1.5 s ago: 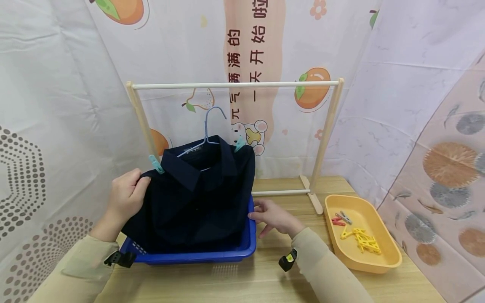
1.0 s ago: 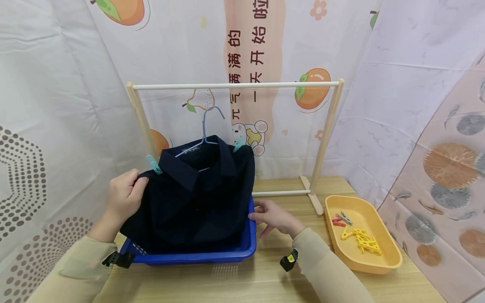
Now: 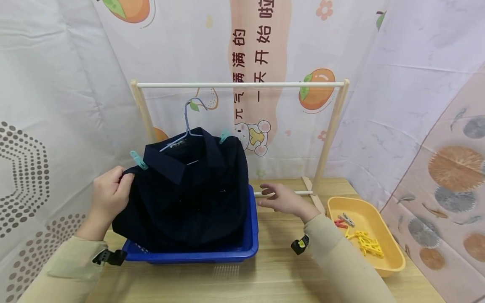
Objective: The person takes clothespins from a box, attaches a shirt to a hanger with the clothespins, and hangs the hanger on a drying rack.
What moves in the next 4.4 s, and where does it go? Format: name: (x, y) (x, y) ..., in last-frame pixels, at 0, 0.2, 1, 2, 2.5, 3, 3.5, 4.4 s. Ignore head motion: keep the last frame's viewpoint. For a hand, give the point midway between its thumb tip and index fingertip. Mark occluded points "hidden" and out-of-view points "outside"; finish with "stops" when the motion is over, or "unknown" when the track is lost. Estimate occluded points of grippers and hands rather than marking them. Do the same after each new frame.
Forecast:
right hand: (257, 196) (257, 192) (240, 186) (209, 202) (201, 208) (195, 217) (193, 222) (194, 232)

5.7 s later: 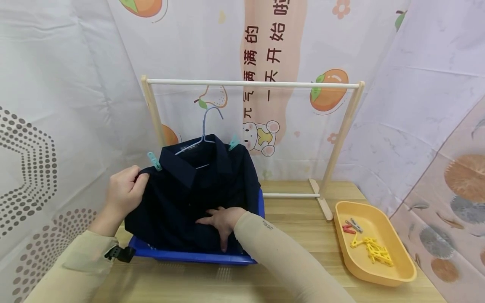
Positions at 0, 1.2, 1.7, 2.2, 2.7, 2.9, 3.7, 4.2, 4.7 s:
right hand: (205, 240) (206, 227) (208, 227) (208, 230) (205, 231) (203, 229) (200, 238) (200, 240) (202, 242)

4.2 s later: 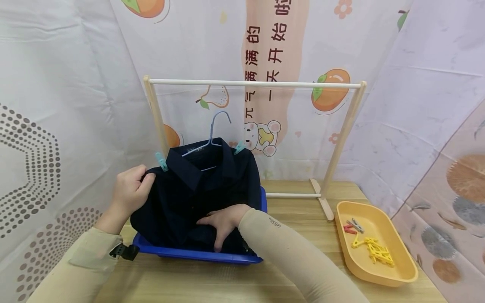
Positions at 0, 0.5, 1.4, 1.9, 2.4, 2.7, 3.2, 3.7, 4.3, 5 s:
navy shirt clipped to a blue hanger: (202, 197) (202, 198) (202, 198) (203, 198) (202, 197) (201, 197) (201, 194) (200, 190) (200, 186) (207, 187)
right hand: (202, 239) (203, 241) (207, 242) (210, 230) (209, 229) (209, 227) (212, 219) (214, 209) (219, 194) (232, 192)

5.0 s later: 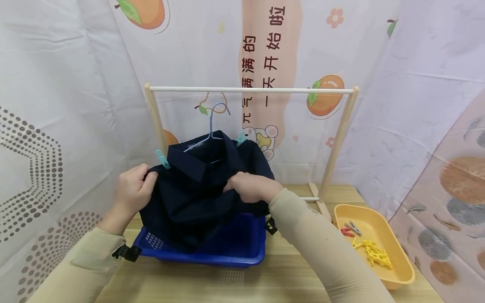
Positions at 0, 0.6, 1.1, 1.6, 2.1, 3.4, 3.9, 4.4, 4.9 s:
navy shirt clipped to a blue hanger: (205, 189) (214, 190) (222, 191) (230, 191) (240, 188) (266, 184) (277, 183) (285, 181) (285, 180)
left hand: (144, 179) (154, 178) (164, 177) (170, 176) (179, 174) (205, 172) (217, 173) (224, 172) (226, 172)
right hand: (229, 195) (243, 190) (253, 190) (263, 187) (275, 186) (304, 183) (317, 181) (327, 177) (325, 178)

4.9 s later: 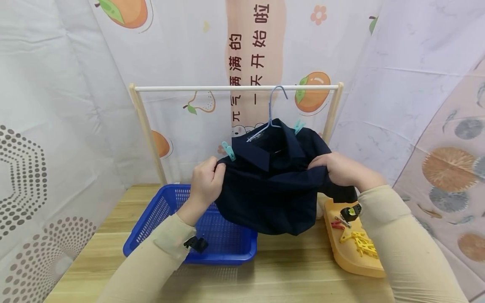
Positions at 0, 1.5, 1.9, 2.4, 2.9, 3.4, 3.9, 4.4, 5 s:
navy shirt clipped to a blue hanger: (274, 177) (272, 185) (271, 188) (271, 191) stops
right hand: (313, 173) (293, 208) (291, 213) (294, 209) (295, 194) (305, 166) (326, 134) (342, 118) (337, 126)

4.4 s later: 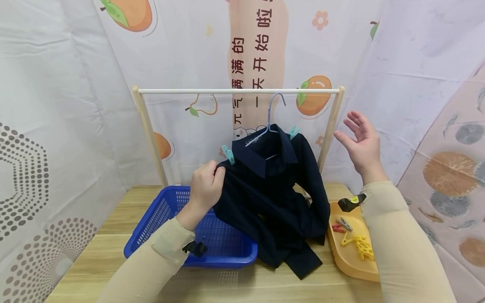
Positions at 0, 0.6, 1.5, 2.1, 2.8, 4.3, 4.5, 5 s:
navy shirt clipped to a blue hanger: (271, 194) (270, 194) (271, 193) (271, 192) (273, 185) (279, 180) (280, 182) (283, 188)
left hand: (214, 173) (214, 173) (214, 174) (215, 174) (216, 159) (242, 140) (246, 139) (253, 147)
right hand: (344, 122) (338, 129) (325, 144) stops

